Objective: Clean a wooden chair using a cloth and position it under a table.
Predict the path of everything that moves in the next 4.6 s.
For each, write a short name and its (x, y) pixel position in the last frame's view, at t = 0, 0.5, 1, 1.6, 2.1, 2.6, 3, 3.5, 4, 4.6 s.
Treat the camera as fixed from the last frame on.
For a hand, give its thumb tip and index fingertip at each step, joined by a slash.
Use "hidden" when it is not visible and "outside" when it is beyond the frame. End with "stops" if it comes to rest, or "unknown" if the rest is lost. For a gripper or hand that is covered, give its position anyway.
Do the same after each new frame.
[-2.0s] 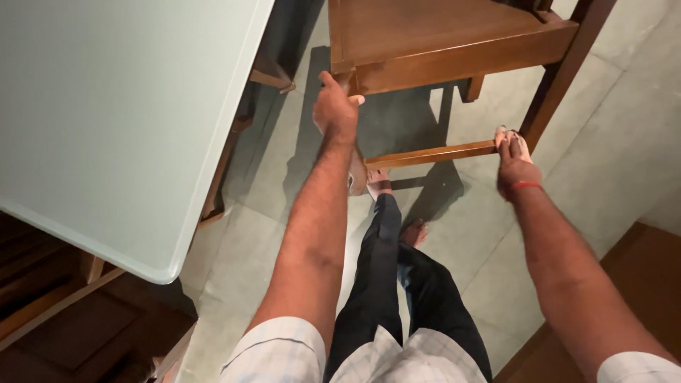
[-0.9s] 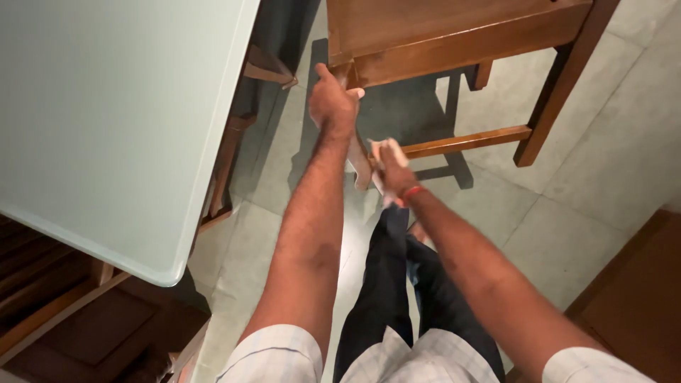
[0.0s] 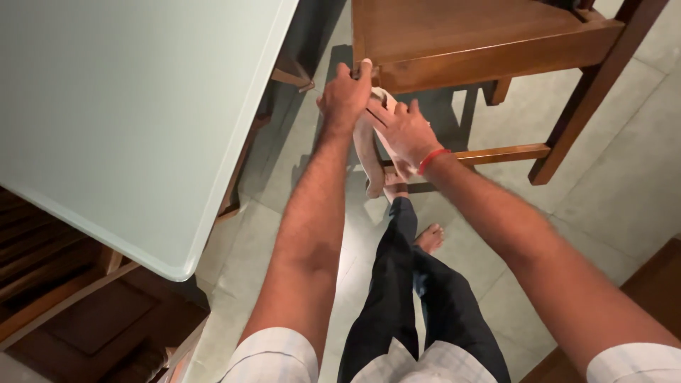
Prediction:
wooden chair with slatted back: (490, 48) (487, 46) (486, 48) (479, 41) (470, 39) (463, 44) (480, 38) (469, 51) (489, 30) (487, 30)
pale peach cloth: (387, 117) (377, 136) (423, 172) (377, 108) (499, 61) (581, 68) (500, 154) (594, 85) (446, 45) (377, 143)
left hand: (367, 61)/(350, 71) (367, 64)/(348, 74) (363, 63)/(344, 70) (355, 59)/(337, 69) (350, 54)/(330, 65) (343, 56)/(325, 67) (353, 41)/(334, 55) (346, 55)/(329, 68) (352, 49)/(334, 63) (353, 44)/(334, 55)
right hand: (394, 144)/(368, 111) (397, 151)/(364, 144) (400, 193)/(397, 184) (377, 131)/(357, 108) (492, 98)/(516, 55) (528, 100)/(583, 72) (480, 170)/(535, 165) (543, 108)/(609, 71) (424, 79)/(428, 28) (369, 165)/(354, 143)

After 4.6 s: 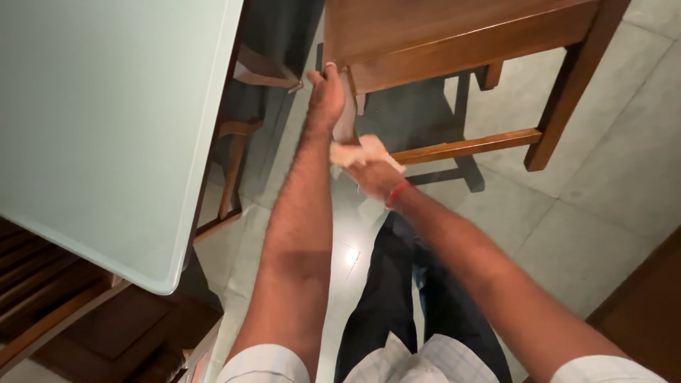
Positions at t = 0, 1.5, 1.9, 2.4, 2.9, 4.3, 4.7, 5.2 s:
wooden chair with slatted back: (460, 37) (450, 51) (454, 47) (456, 43) (456, 45) (448, 39) (446, 24) (443, 26)
pale peach cloth: (362, 153) (427, 166) (428, 183) (447, 147) (453, 159) (520, 137) (518, 100) outside
left hand: (329, 61)/(315, 72) (328, 57)/(315, 69) (328, 58)/(313, 69) (326, 56)/(311, 67) (328, 55)/(315, 67) (318, 67)/(308, 80) (322, 70)/(311, 84) (332, 82)/(323, 97)
right hand: (355, 175)/(339, 155) (447, 164)/(452, 136) (389, 185)/(397, 148) (465, 152)/(457, 139) (449, 162)/(456, 133) (502, 165)/(505, 128) (590, 64)/(598, 35) outside

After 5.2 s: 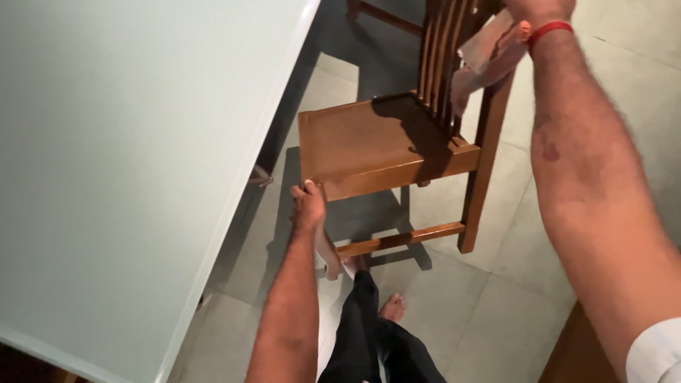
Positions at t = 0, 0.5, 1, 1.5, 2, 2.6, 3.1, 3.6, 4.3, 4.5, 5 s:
wooden chair with slatted back: (396, 140) (396, 148) (376, 173) (389, 225) (392, 236) (352, 259) (327, 265) (327, 222) (395, 230) (425, 234) (442, 239)
pale peach cloth: (485, 53) (486, 75) (434, 153) (449, 271) (470, 279) (454, 328) (415, 191) (338, 77) (542, 144) (592, 192) (601, 222)
left hand: (307, 178)/(298, 188) (310, 190)/(302, 196) (316, 220)/(305, 209) (555, 161)/(482, 126) (565, 246)/(484, 177) (486, 317)/(420, 242) (425, 282)/(373, 230) (417, 239)/(373, 208) (480, 331)/(467, 273) (472, 355)/(479, 300) (450, 355)/(467, 307)
right hand: outside (514, 13)/(533, 1) (449, 113)/(466, 101) (454, 239)/(469, 224) (489, 239)/(473, 230) (447, 269)/(425, 256) (408, 154)/(400, 155) (318, 65)/(318, 50) (520, 86)/(519, 73) (594, 124)/(592, 106) (630, 154)/(622, 139)

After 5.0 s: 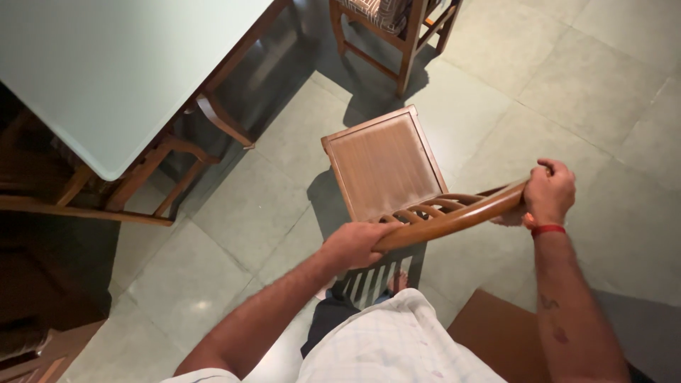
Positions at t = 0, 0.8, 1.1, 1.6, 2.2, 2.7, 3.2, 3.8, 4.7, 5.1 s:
wooden chair with slatted back: (402, 186) (352, 184) (329, 177) (336, 181) (333, 171) (359, 154) (375, 141) (401, 121) (420, 98) (407, 103)
pale peach cloth: (513, 217) (477, 230) (396, 239) (385, 245) (341, 242) (330, 201) (345, 195) (345, 173) (374, 78) (373, 186)
left hand: (378, 258)/(402, 226) (276, 213)/(269, 195) (230, 133)/(234, 125) (257, 95)/(265, 83) (283, 158)/(251, 115) (343, 98)/(340, 47) (333, 171)/(321, 129) (367, 95)/(367, 76) (420, 23)/outside (421, 14)/outside
right hand: (542, 171)/(542, 163) (435, 218)/(441, 218) (353, 252)/(371, 252) (340, 251)/(358, 254) (301, 272)/(310, 233) (289, 201)/(323, 172) (312, 188)/(323, 186) (335, 130)/(349, 138) (388, 49)/(399, 45) (378, 157)/(393, 163)

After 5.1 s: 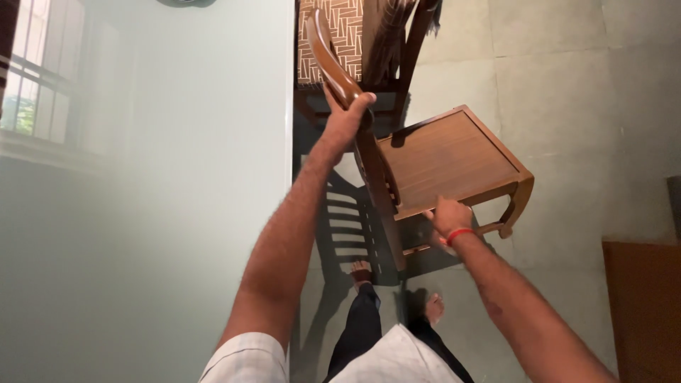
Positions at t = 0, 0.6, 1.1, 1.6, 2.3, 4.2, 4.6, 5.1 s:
wooden chair with slatted back: (420, 165) (451, 174) (454, 173) (442, 168) (430, 156) (442, 145) (430, 157) (431, 160)
pale peach cloth: (442, 236) (444, 243) (443, 245) (459, 230) (422, 194) (461, 167) (446, 183) (414, 196)
left hand: (371, 100)/(323, 84) (354, 41)/(353, 50) (364, 57)/(316, 36) (367, 75)/(325, 48) (328, 77)/(294, 53) (341, 49)/(330, 47) (324, 63)/(291, 36) (320, 78)/(281, 47)
right hand: (422, 211)/(437, 203) (438, 240)/(454, 196) (454, 231)/(456, 191) (488, 235)/(498, 208) (418, 220)/(412, 193) (448, 207)/(453, 164) (430, 222)/(439, 178) (409, 228)/(403, 190)

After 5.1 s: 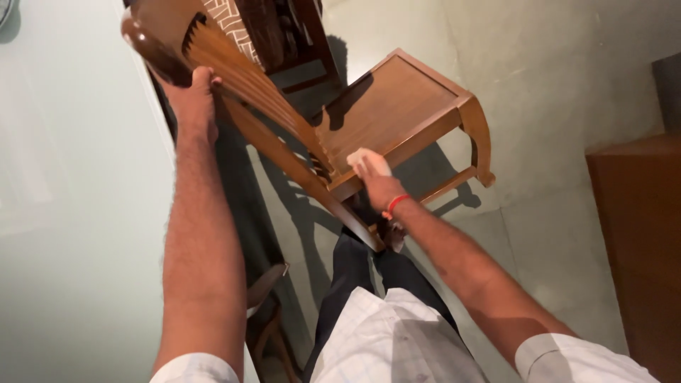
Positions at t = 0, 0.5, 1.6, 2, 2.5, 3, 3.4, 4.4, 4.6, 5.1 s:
pale peach cloth: (369, 164) (450, 114) (351, 171) (440, 120) (368, 168) (349, 176) (272, 146) (327, 183) (346, 179) (387, 185)
left hand: (206, 73)/(152, 52) (209, 71)/(156, 50) (214, 60)/(170, 41) (203, 79)/(157, 70) (207, 71)/(157, 54) (210, 65)/(166, 56) (209, 70)/(161, 60) (210, 63)/(158, 52) (210, 62)/(159, 50) (215, 63)/(163, 53)
right hand: (375, 199)/(356, 162) (431, 127)/(432, 120) (366, 193)/(350, 167) (430, 147)/(424, 116) (381, 183)/(369, 162) (351, 213)/(348, 175) (267, 184)/(268, 133) (333, 212)/(324, 176) (372, 193)/(349, 174) (404, 178)/(423, 150)

